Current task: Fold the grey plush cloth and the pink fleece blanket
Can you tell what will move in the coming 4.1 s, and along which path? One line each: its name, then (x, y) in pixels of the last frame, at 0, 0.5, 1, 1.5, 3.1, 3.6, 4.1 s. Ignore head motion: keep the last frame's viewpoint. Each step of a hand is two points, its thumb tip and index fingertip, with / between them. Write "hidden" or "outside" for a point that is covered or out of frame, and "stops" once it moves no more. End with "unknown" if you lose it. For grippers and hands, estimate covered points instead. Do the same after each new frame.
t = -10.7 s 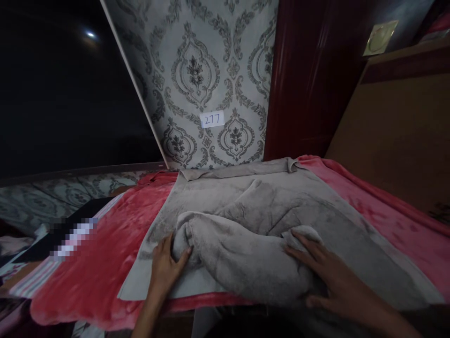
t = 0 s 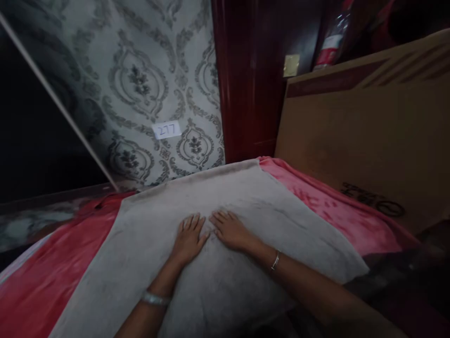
grey plush cloth: (211, 244) (211, 244) (211, 244) (211, 244) (211, 244) (211, 244) (210, 213)
left hand: (209, 232)/(207, 217) (206, 231)/(204, 216) (203, 231)/(203, 217) (208, 233)/(207, 218) (157, 204)/(155, 200) (163, 203)/(165, 197) (151, 203)/(146, 202)
right hand: (212, 230)/(207, 218) (275, 192)/(276, 185) (227, 204)/(223, 195) (258, 181)/(257, 175) (233, 183)/(232, 178) (239, 181)/(238, 177) (243, 178)/(245, 175)

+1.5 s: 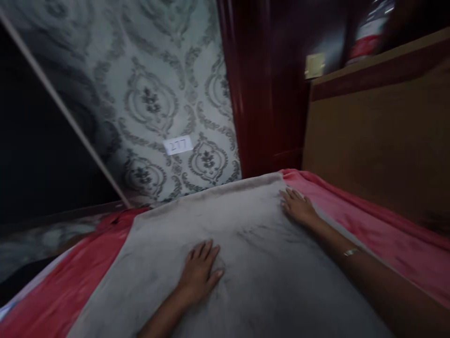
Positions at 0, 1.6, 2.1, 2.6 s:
left hand: (219, 269)/(219, 247) (167, 224)/(165, 218) (173, 222)/(176, 214) (162, 222)/(158, 220)
right hand: (282, 201)/(280, 192) (250, 202)/(250, 195) (258, 199)/(257, 193) (263, 196)/(265, 192)

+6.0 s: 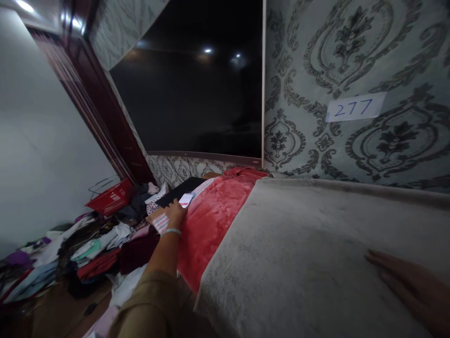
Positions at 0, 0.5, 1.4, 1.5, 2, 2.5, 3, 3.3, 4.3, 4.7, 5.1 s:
smartphone: (186, 200) (228, 206) (424, 234) (421, 233) (418, 240) (405, 242) (391, 236) (391, 237) (389, 238) stops
right hand: (381, 278)/(364, 258) (378, 265)/(359, 251) outside/(418, 229) (447, 246)/(414, 229) outside/(394, 227) (448, 255)/(395, 232) (437, 253)/(394, 245) (430, 253)/(390, 245) (427, 254)/(390, 245) (423, 254)/(386, 243) (425, 254)/(386, 243)

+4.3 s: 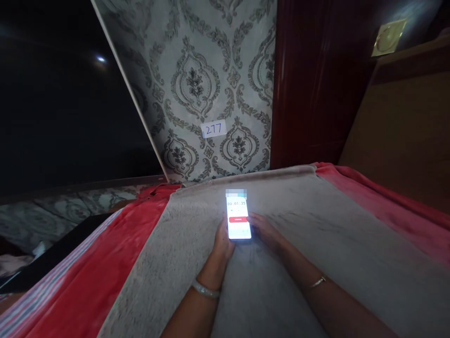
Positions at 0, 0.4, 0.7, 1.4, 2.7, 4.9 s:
smartphone: (238, 215) (237, 216) (237, 216) (237, 216) (149, 237) (64, 269)
left hand: (226, 211)/(238, 210) (227, 213)/(238, 210) (227, 213)/(237, 210) (226, 213)/(237, 210) (138, 239)/(149, 233) (49, 269)/(48, 274)
right hand: (245, 218)/(239, 219) (244, 219)/(238, 219) (244, 219)/(238, 219) (244, 219)/(237, 219) (252, 223)/(249, 219) unknown

